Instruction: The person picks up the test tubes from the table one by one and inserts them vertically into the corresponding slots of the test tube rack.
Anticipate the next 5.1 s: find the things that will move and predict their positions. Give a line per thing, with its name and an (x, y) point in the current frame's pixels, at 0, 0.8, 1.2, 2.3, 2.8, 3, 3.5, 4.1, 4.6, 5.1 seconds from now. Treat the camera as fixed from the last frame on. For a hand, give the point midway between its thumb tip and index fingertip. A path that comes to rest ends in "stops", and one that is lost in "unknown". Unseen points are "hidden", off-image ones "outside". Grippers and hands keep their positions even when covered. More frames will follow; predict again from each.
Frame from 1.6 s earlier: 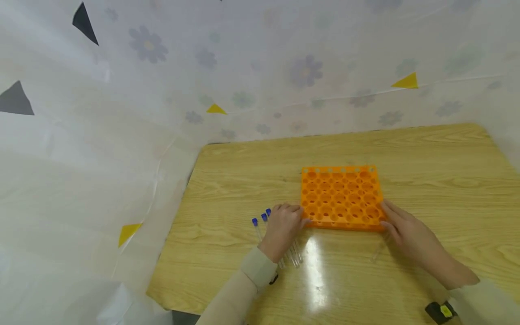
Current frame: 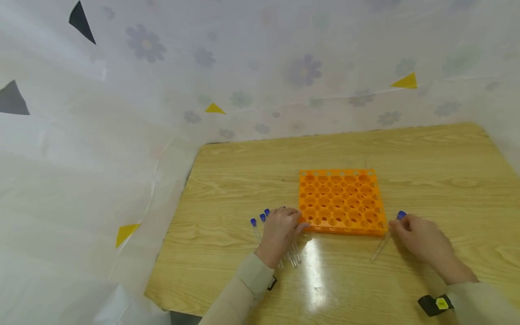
clear test tube with blue cap: (388, 237) (395, 239) (398, 236) (407, 210) (407, 205) (401, 205) (387, 205) (385, 208) (384, 211) (383, 214)
right hand: (397, 227) (400, 231) (400, 223) (411, 199) (408, 193) (403, 193) (391, 201) (391, 207) (390, 211) (391, 214)

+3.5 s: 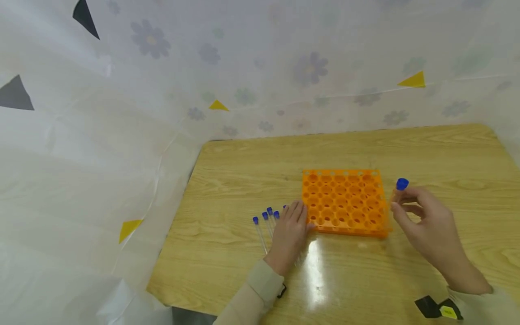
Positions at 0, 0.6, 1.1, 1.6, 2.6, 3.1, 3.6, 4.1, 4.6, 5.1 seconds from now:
clear test tube with blue cap: (392, 206) (389, 209) (388, 212) (387, 215) (389, 217) (390, 217) (390, 216) (390, 216) (390, 216) (396, 215)
right hand: (396, 202) (396, 208) (395, 212) (396, 216) (396, 221) (398, 223) (395, 222) (394, 223) (385, 222) (383, 222)

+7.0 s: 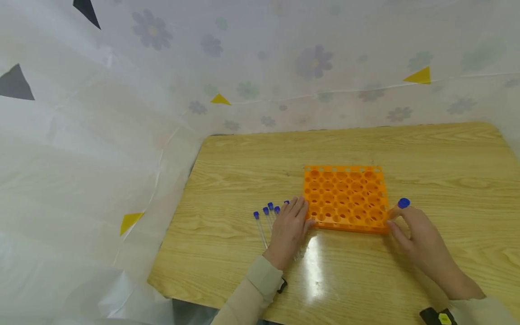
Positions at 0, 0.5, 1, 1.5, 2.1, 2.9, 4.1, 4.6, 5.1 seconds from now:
clear test tube with blue cap: (294, 229) (294, 229) (294, 229) (294, 229) (294, 229) hidden (295, 229) (295, 228) (293, 219)

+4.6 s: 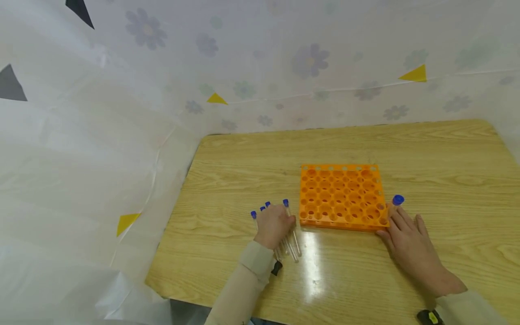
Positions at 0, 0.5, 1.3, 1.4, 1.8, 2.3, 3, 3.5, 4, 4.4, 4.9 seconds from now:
clear test tube with blue cap: (292, 227) (290, 218) (290, 194) (294, 194) (314, 196) (340, 192) (382, 187) (384, 193) (383, 199) stops
left hand: (290, 221) (289, 216) (294, 192) (298, 191) (318, 192) (347, 189) (393, 185) (394, 192) (393, 197) stops

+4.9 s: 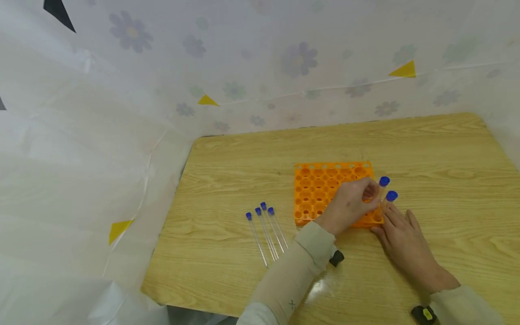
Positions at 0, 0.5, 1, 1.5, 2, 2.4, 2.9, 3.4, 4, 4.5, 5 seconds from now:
clear test tube with blue cap: (282, 236) (282, 236) (282, 236) (282, 236) (282, 236) (282, 236) (283, 236) (285, 233) (290, 232) (285, 218) (281, 201)
left hand: (383, 195) (382, 195) (351, 182) (294, 171) (277, 190) (273, 215) (278, 223) (283, 225) (283, 223) (287, 207) (282, 188)

